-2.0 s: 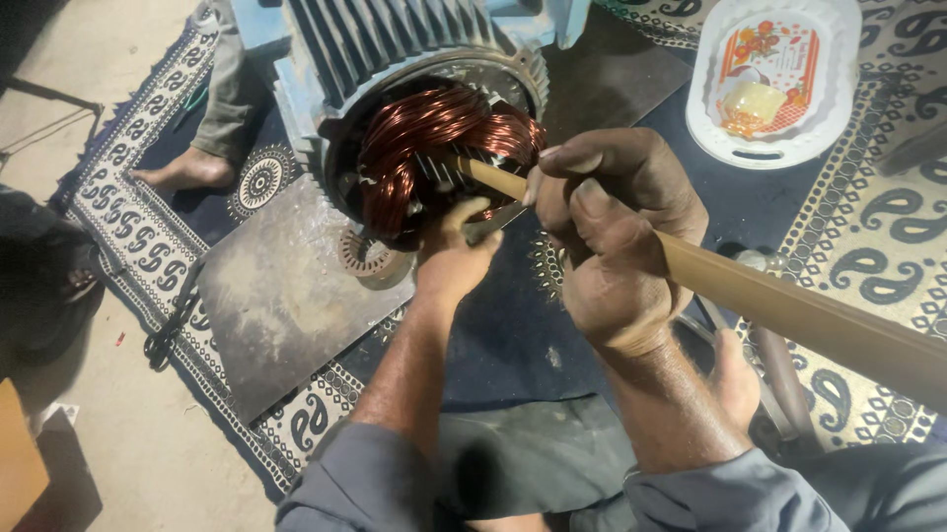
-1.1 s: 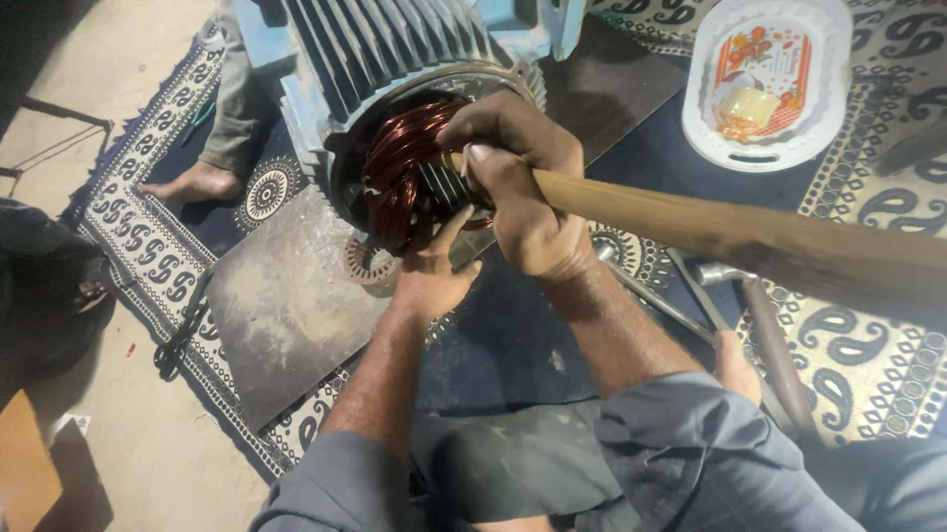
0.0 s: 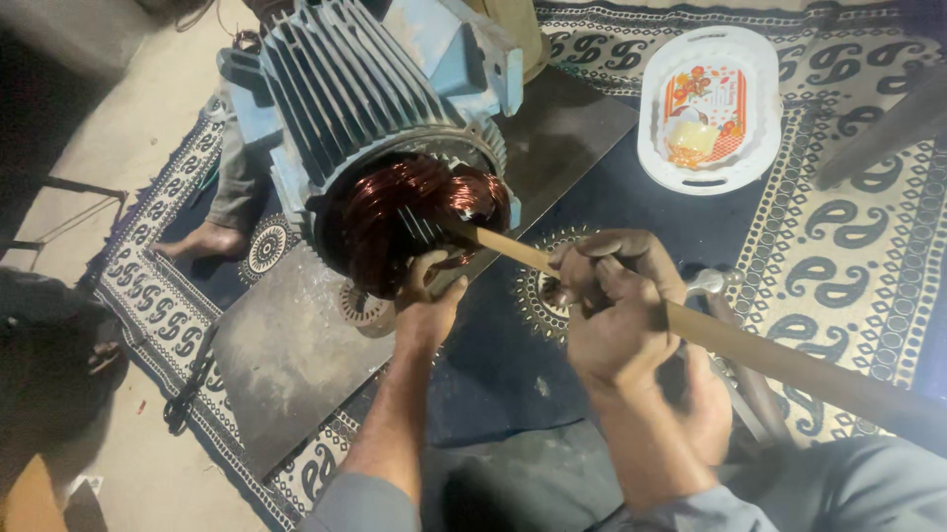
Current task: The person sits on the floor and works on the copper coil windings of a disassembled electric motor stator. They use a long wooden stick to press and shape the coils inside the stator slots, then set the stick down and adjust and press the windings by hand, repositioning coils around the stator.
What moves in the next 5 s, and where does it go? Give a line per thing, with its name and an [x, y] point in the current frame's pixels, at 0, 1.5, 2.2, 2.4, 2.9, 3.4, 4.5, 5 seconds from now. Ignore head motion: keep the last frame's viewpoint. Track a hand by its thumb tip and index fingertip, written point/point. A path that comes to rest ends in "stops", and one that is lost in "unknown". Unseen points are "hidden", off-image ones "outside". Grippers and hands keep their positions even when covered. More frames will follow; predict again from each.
long wooden stick: [681, 321] [706, 307] [629, 290] [596, 293] [578, 288] [568, 296] [584, 334] [591, 381]
left hand: [464, 281]/[442, 249] [468, 288]/[458, 276] [469, 295]/[419, 263] [476, 277]/[429, 246] [477, 274]/[427, 242] [460, 271]/[448, 258] [485, 311]/[463, 288] [526, 290]/[505, 289]
right hand: [612, 269]/[593, 252] [631, 266]/[601, 253] [639, 280]/[627, 264] [654, 311]/[666, 303] [693, 316]/[660, 311] [675, 331]/[642, 317] [483, 281]/[456, 265] [513, 327]/[492, 321]

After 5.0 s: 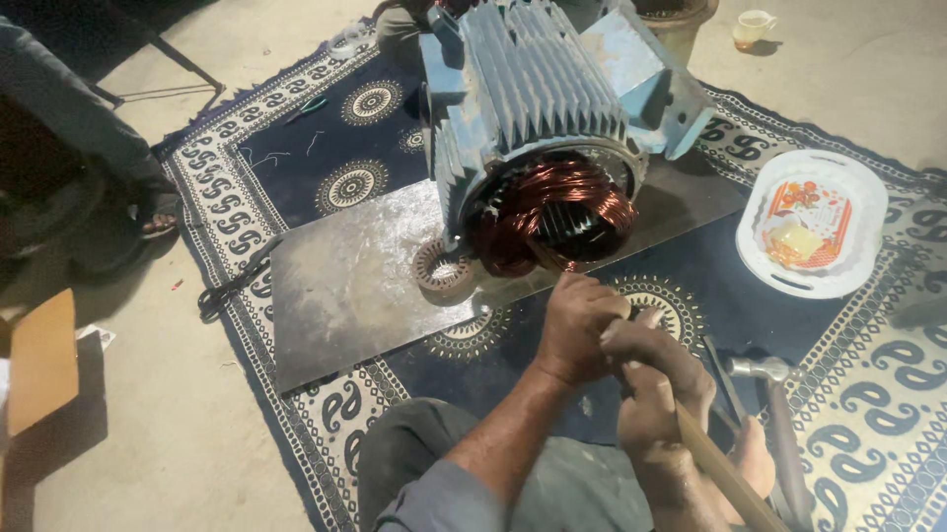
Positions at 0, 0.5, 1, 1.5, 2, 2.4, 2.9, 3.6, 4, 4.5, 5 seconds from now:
long wooden stick: [687, 429] [628, 433] [671, 396] [689, 391] [702, 375] [674, 424] [663, 454] [574, 425] [563, 399] [539, 387] [589, 425]
left hand: [639, 329]/[618, 321] [622, 352]/[602, 346] [560, 325]/[540, 292] [553, 302]/[522, 241] [538, 304]/[529, 245] [563, 319]/[536, 284] [643, 343]/[608, 353] [572, 306]/[559, 304] [572, 303]/[549, 305] [543, 311]/[528, 300] [585, 345]/[569, 336]
right hand: [634, 356]/[613, 344] [597, 413]/[580, 399] [734, 478]/[734, 464] [761, 481]/[771, 452] [647, 325]/[622, 303] [629, 370]/[603, 348] [632, 441]/[620, 419] [559, 390]/[541, 373] [553, 393]/[538, 376] [535, 352]/[520, 345] [579, 401]/[565, 392]

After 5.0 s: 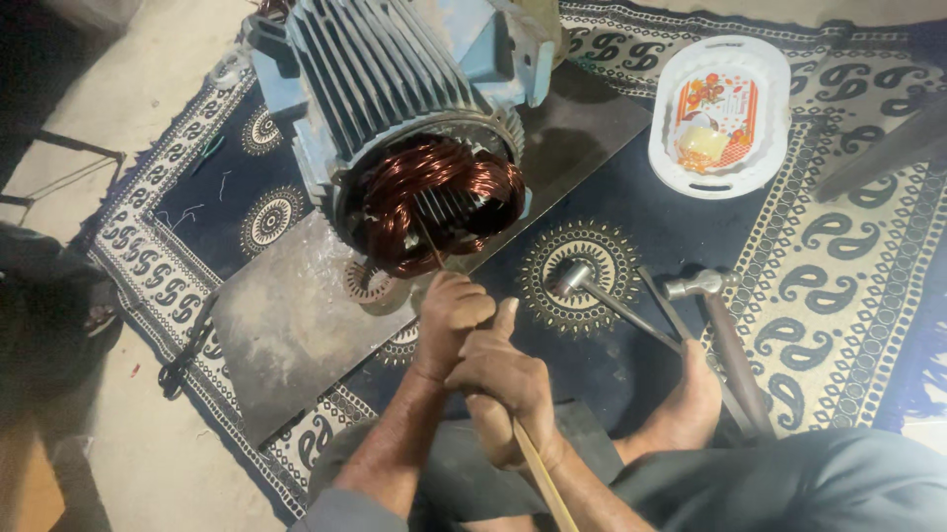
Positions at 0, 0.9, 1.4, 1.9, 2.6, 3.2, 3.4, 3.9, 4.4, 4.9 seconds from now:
long wooden stick: [506, 405] [609, 398] [650, 370] [658, 417] [608, 383] [530, 390] [497, 376] [566, 371] [494, 389] [511, 398]
left hand: [499, 321]/[481, 316] [525, 258]/[491, 269] [516, 256]/[501, 258] [544, 299]/[529, 307] [509, 240]/[478, 254] [491, 255]/[464, 269] [483, 263]/[458, 280] [511, 249]/[479, 270] [481, 250]/[456, 275] [504, 279]/[479, 308]
right hand: [468, 394]/[459, 386] [588, 367]/[563, 343] [606, 335]/[580, 316] [664, 423]/[623, 393] [574, 343]/[551, 319] [526, 398]/[504, 375] [501, 408]/[490, 390] [583, 389]/[556, 361] [481, 418]/[460, 398] [520, 497]/[505, 468]

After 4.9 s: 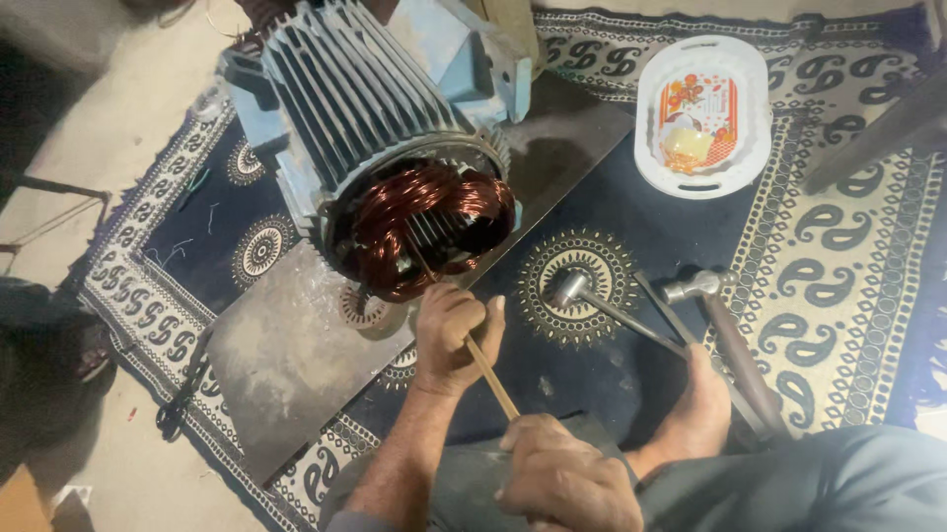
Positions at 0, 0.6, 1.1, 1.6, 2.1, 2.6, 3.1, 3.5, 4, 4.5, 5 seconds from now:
long wooden stick: [515, 420] [623, 437] [548, 319] [485, 379] [485, 379] [485, 379] [485, 379] [485, 379] [485, 379] [530, 386] [627, 448]
left hand: [500, 297]/[476, 329] [583, 374]/[567, 358] [429, 410]/[429, 406] [434, 289]/[433, 279] [437, 263]/[418, 254] [441, 279]/[411, 275] [420, 264]/[430, 260] [426, 262]/[429, 262] [432, 271]/[413, 259] [515, 401]/[503, 373] [471, 401]/[450, 406]
right hand: [531, 530]/[514, 498] [632, 459]/[607, 417] [594, 257]/[594, 247] [457, 303]/[458, 266] [445, 286]/[446, 280] [463, 301]/[453, 287] [456, 301]/[453, 283] [453, 301]/[450, 282] [473, 354]/[465, 306] [539, 378]/[536, 374] [515, 461]/[515, 421]

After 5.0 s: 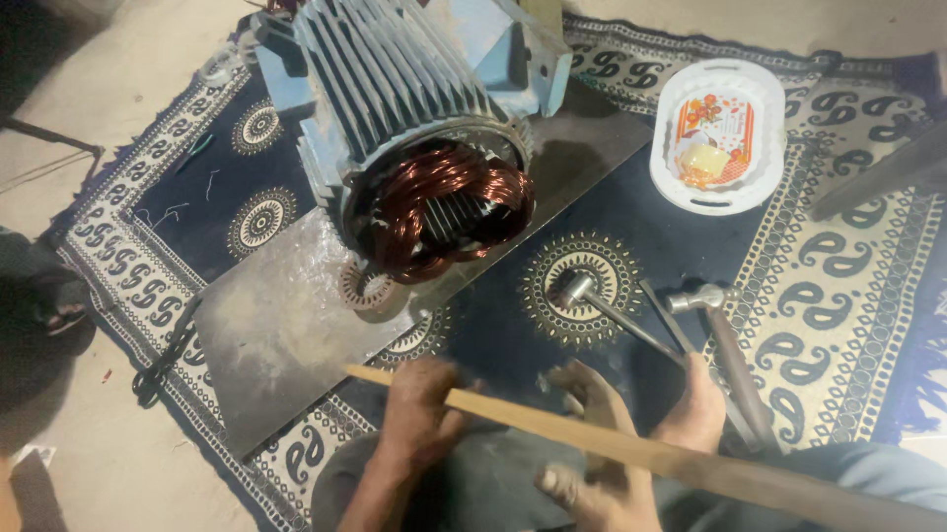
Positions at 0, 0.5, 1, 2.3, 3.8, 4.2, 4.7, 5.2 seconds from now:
long wooden stick: [629, 448] [629, 350] [607, 344] [662, 354] [684, 346] [781, 427] [627, 374] [583, 362]
left hand: [475, 390]/[453, 393] [428, 294]/[408, 292] [450, 251]/[426, 266] [452, 253]/[438, 257] [434, 250]/[434, 255] [452, 272]/[440, 279] [577, 291]/[533, 303] [545, 282]/[511, 295]
right hand: [541, 445]/[541, 406] [743, 400]/[681, 375] [553, 287]/[522, 288] [613, 304]/[578, 286] [602, 284]/[573, 265] [604, 306]/[579, 292] [637, 389]/[601, 361] [588, 386]/[562, 356]

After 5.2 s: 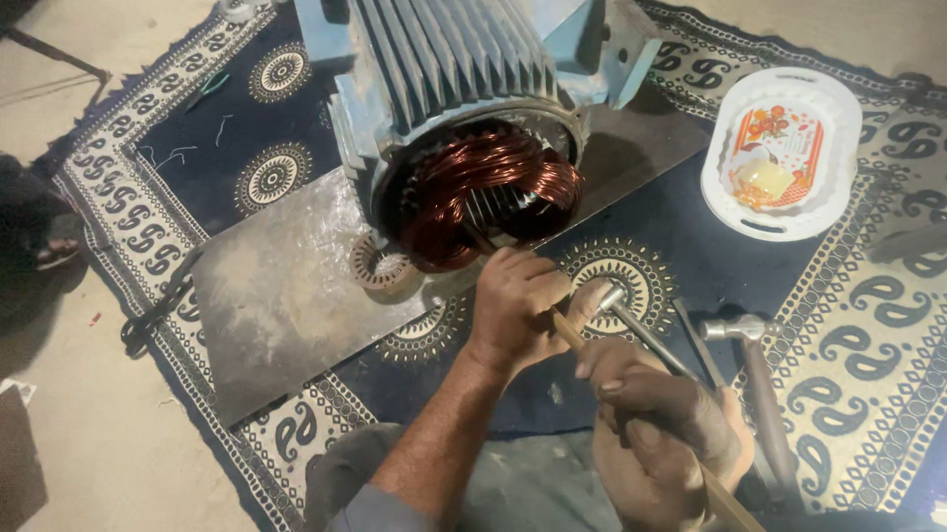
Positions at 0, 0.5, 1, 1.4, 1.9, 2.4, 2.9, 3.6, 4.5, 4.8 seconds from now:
long wooden stick: [636, 405] [592, 418] [596, 440] [636, 414] [592, 434] [649, 464] [666, 407] [679, 442] [610, 445] [643, 449]
left hand: [590, 299]/[550, 307] [571, 281]/[526, 307] [593, 328]/[557, 354] [589, 287]/[548, 310] [569, 308]/[534, 332] [600, 331]/[562, 351] [576, 314]/[576, 307] [591, 332]/[581, 331] [584, 333]/[553, 351] [598, 332]/[561, 351]
right hand: [641, 434]/[612, 394] [560, 420]/[537, 389] [601, 507]/[590, 475] [621, 426]/[597, 390] [590, 468]/[560, 436] [663, 515]/[623, 456] [657, 392]/[634, 374] [666, 443]/[664, 425] [621, 485]/[595, 455] [676, 523]/[653, 451]

